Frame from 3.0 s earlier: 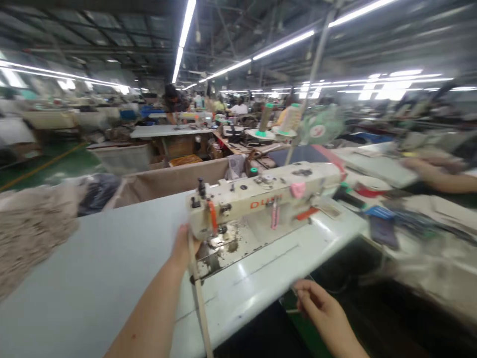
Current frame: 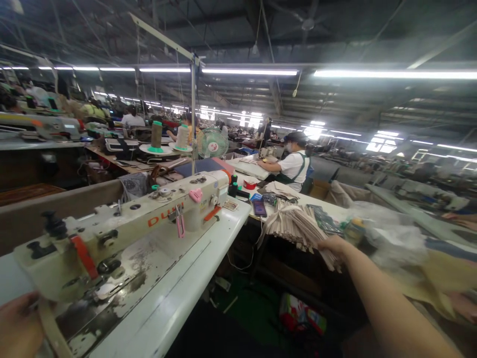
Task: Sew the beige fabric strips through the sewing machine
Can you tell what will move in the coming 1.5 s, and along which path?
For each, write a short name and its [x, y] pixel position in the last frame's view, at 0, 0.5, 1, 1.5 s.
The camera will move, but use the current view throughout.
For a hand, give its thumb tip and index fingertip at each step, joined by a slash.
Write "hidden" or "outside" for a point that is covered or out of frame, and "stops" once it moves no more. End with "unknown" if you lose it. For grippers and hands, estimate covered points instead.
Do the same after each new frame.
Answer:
bundle of beige fabric strips: [313, 236] [302, 224] [220, 283] [201, 257]
right hand: [315, 241]/[318, 241] [297, 231]/[296, 231] [242, 307]/[224, 283] [206, 268]/[198, 259]

